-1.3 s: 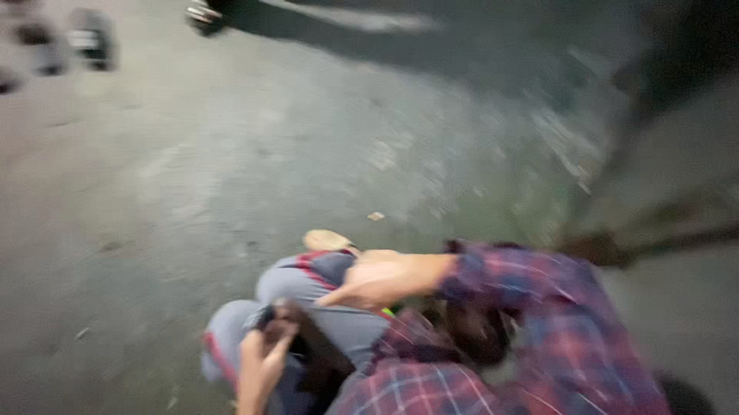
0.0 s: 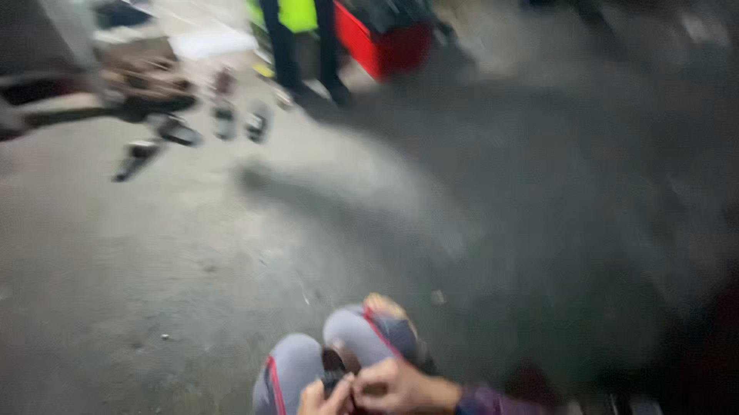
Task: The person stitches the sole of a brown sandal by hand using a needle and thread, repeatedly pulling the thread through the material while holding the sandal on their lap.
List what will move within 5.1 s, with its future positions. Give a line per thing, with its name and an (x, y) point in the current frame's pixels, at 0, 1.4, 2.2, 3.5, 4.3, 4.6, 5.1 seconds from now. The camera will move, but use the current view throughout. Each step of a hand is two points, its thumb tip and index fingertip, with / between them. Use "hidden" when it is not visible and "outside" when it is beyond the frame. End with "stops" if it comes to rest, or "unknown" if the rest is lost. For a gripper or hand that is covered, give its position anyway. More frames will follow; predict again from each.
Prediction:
brown sandal: (342, 367) (349, 396) (341, 391) (341, 391) (345, 394) stops
wooden-handled stitching awl: hidden (505, 261) (375, 360) hidden (373, 354) (374, 353) (340, 365)
dark stitching thread: hidden hidden (343, 372) (291, 412) (335, 376) stops
left hand: (350, 385)/(348, 404) (328, 390)/(325, 373) (268, 371)/(274, 384) outside (340, 354)/(324, 350) (344, 351)/(319, 355) (339, 373)/(326, 358)
right hand: (357, 404)/(359, 404) (503, 248)/(492, 245) (360, 379)/(358, 374) (371, 377)/(351, 364) (376, 359)/(347, 360) (374, 361)/(350, 359) (359, 365)/(343, 363)

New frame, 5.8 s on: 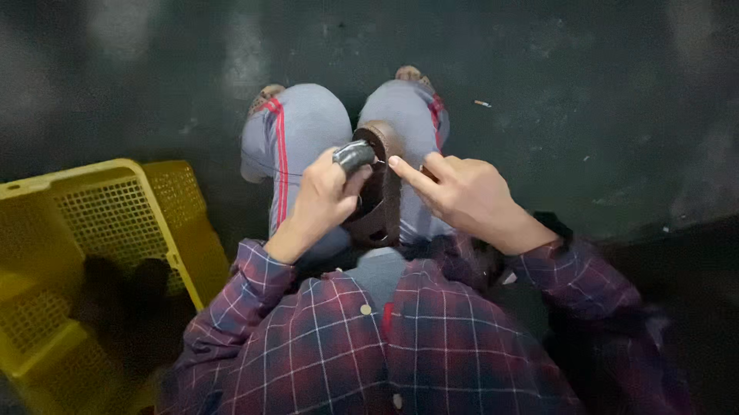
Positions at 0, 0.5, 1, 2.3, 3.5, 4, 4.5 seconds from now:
wooden-handled stitching awl: (385, 163) (409, 177) (433, 192) hidden (414, 166) hidden hidden
dark stitching thread: (294, 174) (404, 166) (300, 170) (283, 170) (370, 167) (288, 140) (331, 168)
left hand: (372, 173)/(370, 170) (376, 163)/(377, 150) (366, 193)/(368, 189) (349, 174)/(350, 155) (303, 35)/(315, 57) (208, 159)/(225, 147) (293, 151)/(285, 136)
right hand: (426, 182)/(390, 163) (484, 191)/(439, 167) (405, 194)/(404, 189) unknown

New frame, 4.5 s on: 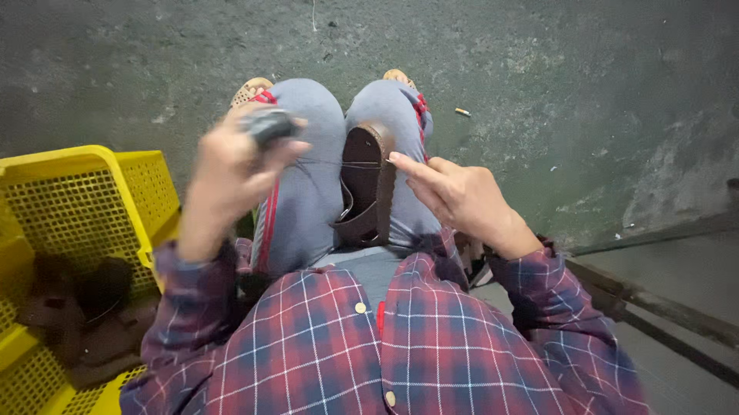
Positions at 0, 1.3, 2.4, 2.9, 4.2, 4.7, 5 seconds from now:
brown sandal: (366, 184) (373, 176) (382, 175) (382, 176) (381, 172) (383, 164) (383, 164)
wooden-handled stitching awl: hidden (382, 153) hidden (437, 183) (530, 143) (435, 154) (431, 152)
dark stitching thread: (335, 164) (373, 158) hidden (401, 177) hidden hidden (390, 167)
left hand: (297, 145)/(290, 130) (370, 165)/(357, 150) (382, 163)/(377, 147) (372, 181)/(368, 176) (366, 159)/(364, 136) (313, 156)/(316, 154) (351, 173)/(333, 162)
right hand: (416, 181)/(393, 160) (410, 166)/(392, 156) (467, 178)/(425, 156) (413, 186)/(409, 177) (554, 82)/(541, 64) (411, 166)/(410, 161) (404, 172)/(402, 168)

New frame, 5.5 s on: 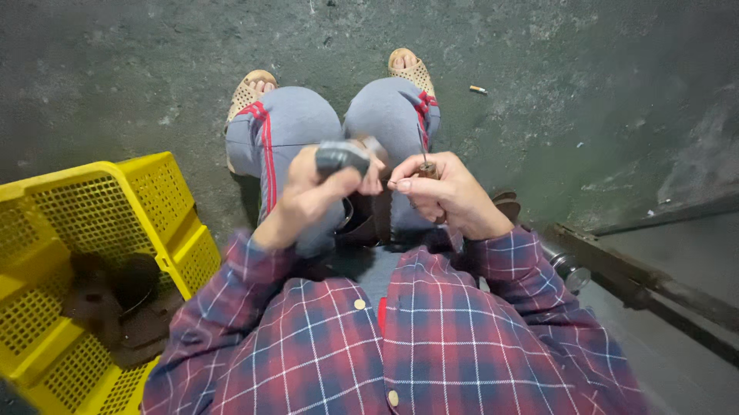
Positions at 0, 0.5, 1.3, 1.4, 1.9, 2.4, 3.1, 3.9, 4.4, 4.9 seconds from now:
brown sandal: (367, 207) (367, 207) (367, 207) (367, 207) (361, 193) (358, 192) (365, 192) (373, 200) stops
wooden-handled stitching awl: (427, 169) (430, 171) (431, 171) (431, 171) (432, 170) (415, 161) (424, 169) (436, 172) (448, 190) (426, 214)
dark stitching thread: (294, 146) (303, 162) (314, 184) (337, 182) hidden hidden (363, 179) (382, 180) (386, 188) (390, 195)
left hand: (370, 170)/(369, 194) (346, 113)/(355, 148) (232, 184)/(220, 169) (294, 182)/(290, 158) (378, 152)/(362, 142) (378, 146)/(354, 137) (341, 204)/(343, 199) (373, 183)/(370, 174) (358, 195)/(360, 186) (371, 204)/(369, 199)
right hand: (398, 186)/(393, 183) (397, 187)/(398, 191) (419, 186)/(394, 169) (418, 186)/(392, 168) (439, 184)/(394, 164) (406, 170)/(382, 162) (422, 176)/(391, 168) (437, 188)/(397, 173) (426, 204)/(415, 179) (396, 214)/(390, 211)

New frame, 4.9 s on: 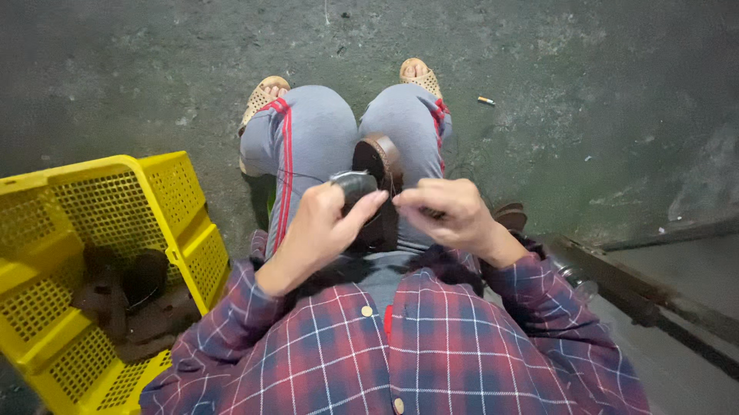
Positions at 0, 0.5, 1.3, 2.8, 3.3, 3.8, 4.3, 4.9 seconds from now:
wooden-handled stitching awl: (430, 211) (396, 188) (395, 186) (428, 159) (437, 166) (440, 167) (443, 168) (434, 157)
dark stitching thread: (395, 191) (297, 173) (294, 176) hidden hidden (299, 170) hidden hidden
left hand: (376, 198)/(375, 195) (369, 189)/(371, 195) (367, 192)/(370, 195) (339, 59)/(351, 84) (353, 88)/(361, 123) (182, 164)/(182, 171) (368, 157)/(365, 134) (388, 151)/(351, 146)
right hand: (400, 210)/(394, 206) (417, 200)/(409, 189) (424, 192)/(406, 183) (399, 173)/(405, 181) (408, 189)/(409, 189) (427, 182)/(398, 164) (431, 177)/(398, 165) (428, 170)/(405, 165)

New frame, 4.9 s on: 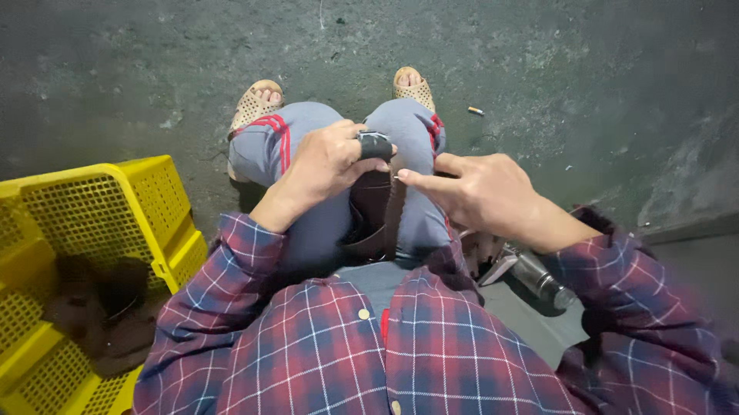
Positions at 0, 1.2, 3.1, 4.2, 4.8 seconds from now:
wooden-handled stitching awl: (441, 175) (442, 181) (728, 85) (407, 163) (444, 220)
dark stitching thread: hidden (385, 188) hidden hidden (312, 253)
left hand: (395, 167)/(358, 161) (380, 200)/(377, 174) (367, 194)/(359, 171) (284, 64)/(304, 93) (280, 257)/(284, 271)
right hand: (435, 187)/(412, 182) (443, 190)/(404, 177) (738, 89)/(698, 51) (379, 178)/(379, 153) (428, 209)/(430, 178)

